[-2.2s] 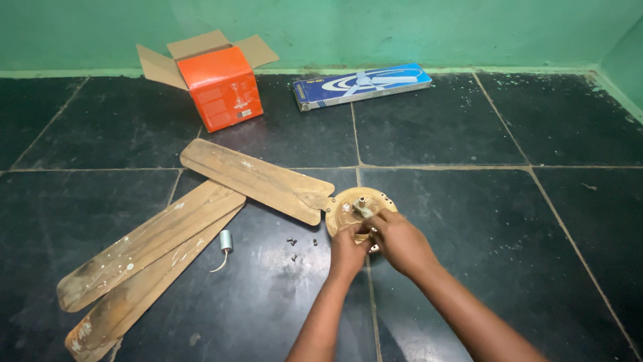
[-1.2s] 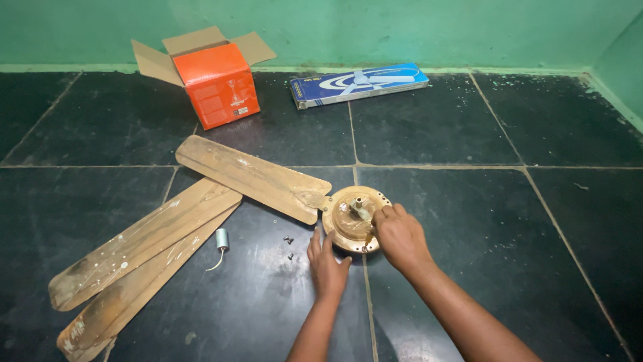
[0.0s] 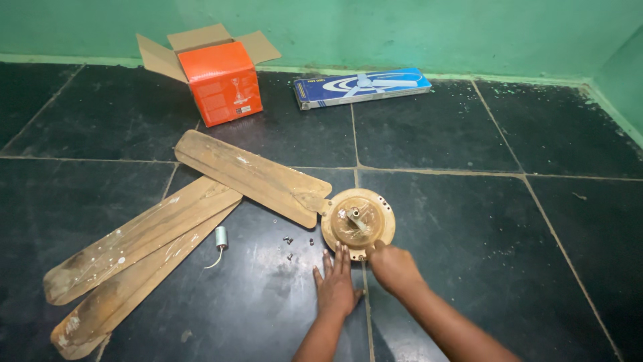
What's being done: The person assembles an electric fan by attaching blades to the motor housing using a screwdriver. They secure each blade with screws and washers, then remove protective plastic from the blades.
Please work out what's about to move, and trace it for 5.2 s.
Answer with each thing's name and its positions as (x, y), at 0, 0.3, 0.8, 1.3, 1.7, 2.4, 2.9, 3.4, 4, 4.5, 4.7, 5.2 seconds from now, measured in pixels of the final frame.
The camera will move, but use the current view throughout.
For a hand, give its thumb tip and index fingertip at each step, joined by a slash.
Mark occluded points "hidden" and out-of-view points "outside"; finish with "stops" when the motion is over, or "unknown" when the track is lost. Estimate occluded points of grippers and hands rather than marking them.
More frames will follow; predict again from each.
yellow-handled screwdriver: (370, 249) (370, 253) (371, 258) (372, 262) (376, 267) (372, 259) (367, 257) hidden hidden hidden hidden hidden
left hand: (363, 292)/(343, 246) (350, 283)/(343, 246) (361, 296)/(343, 251) (366, 295)/(342, 245) (363, 293)/(343, 245) (359, 291)/(343, 244) stops
right hand: (377, 258)/(376, 255) (364, 271)/(367, 271) (369, 263)/(371, 265) (377, 262)/(378, 263) (384, 270)/(377, 275) (384, 266)/(372, 257) (380, 265)/(370, 256) (375, 266)/(371, 262) (361, 263)/(366, 267) (368, 263)/(369, 265) stops

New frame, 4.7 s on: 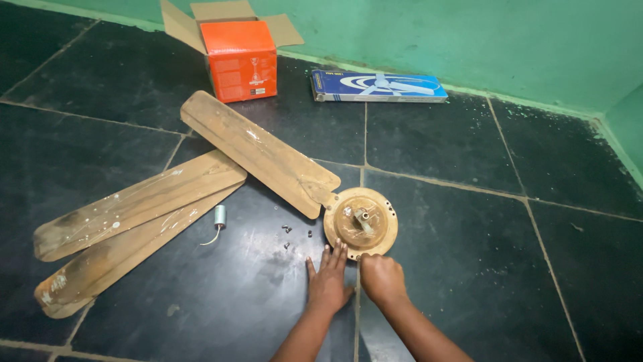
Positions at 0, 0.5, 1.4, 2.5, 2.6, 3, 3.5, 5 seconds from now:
yellow-handled screwdriver: hidden hidden (392, 258) (372, 204) (367, 205) (368, 207) (360, 206) (390, 203)
left hand: (352, 289)/(343, 244) (352, 290)/(342, 244) (352, 288)/(344, 242) (335, 246)/(313, 224) (335, 247)/(314, 226) (348, 259)/(322, 234) (359, 267)/(339, 242) (357, 262)/(347, 221)
right hand: (369, 265)/(368, 267) (365, 265)/(366, 267) (398, 259)/(394, 260) (382, 210)/(374, 193) (378, 209)/(366, 191) (375, 209)/(368, 194) (370, 209)/(366, 203) (390, 216)/(398, 212)

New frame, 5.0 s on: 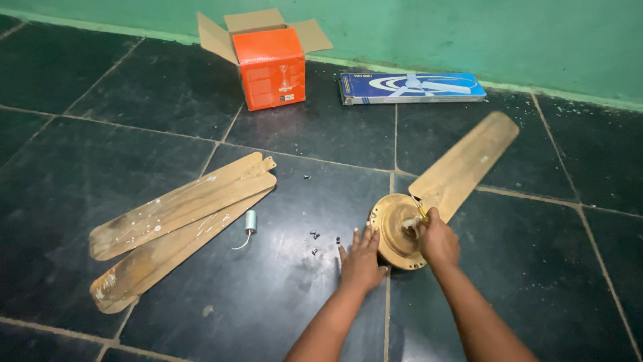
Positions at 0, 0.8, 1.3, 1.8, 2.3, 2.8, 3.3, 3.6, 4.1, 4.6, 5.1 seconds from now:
yellow-handled screwdriver: (421, 210) (423, 212) (425, 222) (361, 256) (337, 215) (340, 216) (343, 214) (343, 212) (344, 214) (342, 217) (358, 211)
left hand: (386, 272)/(375, 229) (394, 283)/(376, 237) (377, 266)/(360, 228) (318, 239)/(301, 222) (277, 225)/(275, 219) (292, 198)/(283, 193) (316, 183)/(310, 173) (312, 178)/(309, 177) (309, 178)/(310, 177) (295, 191)/(297, 190) (331, 208)/(328, 205)
right hand: (420, 224)/(429, 220) (422, 223)/(429, 215) (421, 229)/(427, 213) (367, 264)/(362, 253) (340, 223)/(336, 215) (347, 218)/(338, 206) (349, 216)/(340, 204) (349, 214)/(339, 202) (350, 215)/(341, 203) (347, 218)/(340, 206) (346, 212)/(345, 210)

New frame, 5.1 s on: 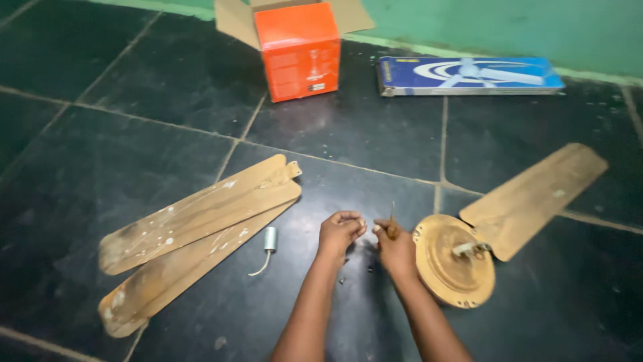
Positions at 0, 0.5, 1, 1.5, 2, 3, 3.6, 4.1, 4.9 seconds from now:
yellow-handled screwdriver: (392, 227) (424, 260) (466, 299) (475, 297) (480, 298) (470, 288) (466, 289) (459, 286) (448, 288)
small dark screw: hidden hidden hidden hidden hidden (427, 281) (426, 277) (423, 279) (344, 283)
left hand: (359, 221)/(356, 216) (390, 251)/(387, 243) (407, 264)/(400, 252) (438, 269)/(446, 255) (416, 273)/(414, 249) (419, 271)/(420, 257) (419, 274)/(420, 260) (416, 274)/(417, 259) (345, 288)/(346, 285)
right hand: (377, 229)/(377, 225) (400, 257)/(397, 259) (432, 293)/(429, 289) (444, 287)/(441, 283) (445, 288)/(442, 283) (437, 278)/(432, 276) (433, 278)/(432, 270) (428, 279)/(426, 268) (423, 286)/(418, 279)

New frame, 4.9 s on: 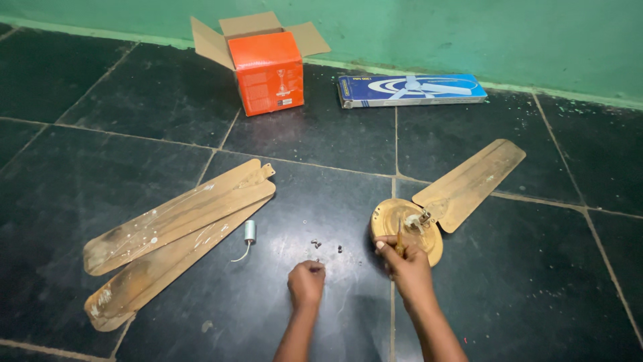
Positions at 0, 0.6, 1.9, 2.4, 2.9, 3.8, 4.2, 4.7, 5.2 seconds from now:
paint-spattered tan fan blade: (180, 216) (180, 216) (180, 216) (179, 217) (180, 218) (175, 106) (454, 80) (580, 277) outside
yellow-handled screwdriver: (400, 244) (384, 244) (372, 231) (376, 231) (381, 231) (388, 241) (477, 256) (503, 301) (561, 276)
small dark screw: (318, 261) hidden (327, 234) (327, 234) (327, 234) hidden hidden hidden hidden
left hand: (320, 269)/(320, 266) (316, 249)/(315, 245) (266, 199)/(270, 197) (253, 196)/(265, 195) (256, 198)/(267, 197) (297, 163)/(296, 159) (391, 208)/(397, 193) (461, 219)/(458, 207) (627, 220)/(603, 122)
right hand: (381, 244)/(378, 241) (368, 245)/(365, 243) (362, 238)/(357, 237) (363, 235)/(357, 236) (368, 236)/(363, 237) (375, 244)/(369, 243) (491, 231)/(470, 219) (474, 292)/(479, 298) (546, 253)/(529, 244)

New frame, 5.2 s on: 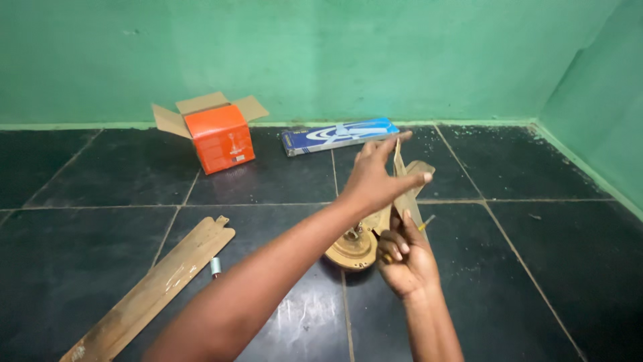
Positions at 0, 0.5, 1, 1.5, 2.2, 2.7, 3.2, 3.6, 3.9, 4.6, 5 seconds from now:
paint-spattered tan fan blade: (404, 191) (318, 204) (239, 236) (266, 193) (240, 202) (248, 219) stops
yellow-handled screwdriver: (421, 227) (326, 246) (314, 239) (330, 223) (261, 229) (254, 246) (249, 244) (245, 247) (243, 244) (250, 242) (249, 248)
left hand: (425, 176)/(402, 126) (344, 117)/(347, 115) (251, 98)/(260, 95) (286, 99)/(291, 107) (189, 182)/(204, 176) (211, 201)/(221, 197) (211, 203)/(219, 199) (215, 206)/(223, 203) (217, 208)/(222, 204) stops
right hand: (409, 214)/(399, 211) (327, 211)/(310, 234) (304, 238)/(299, 227) (330, 237)/(329, 214) (262, 240)/(260, 221) (259, 247)/(254, 233) (253, 249)/(249, 236) (252, 249)/(248, 236) (251, 247)/(246, 236) (256, 244)/(251, 233) (253, 251)/(248, 237)

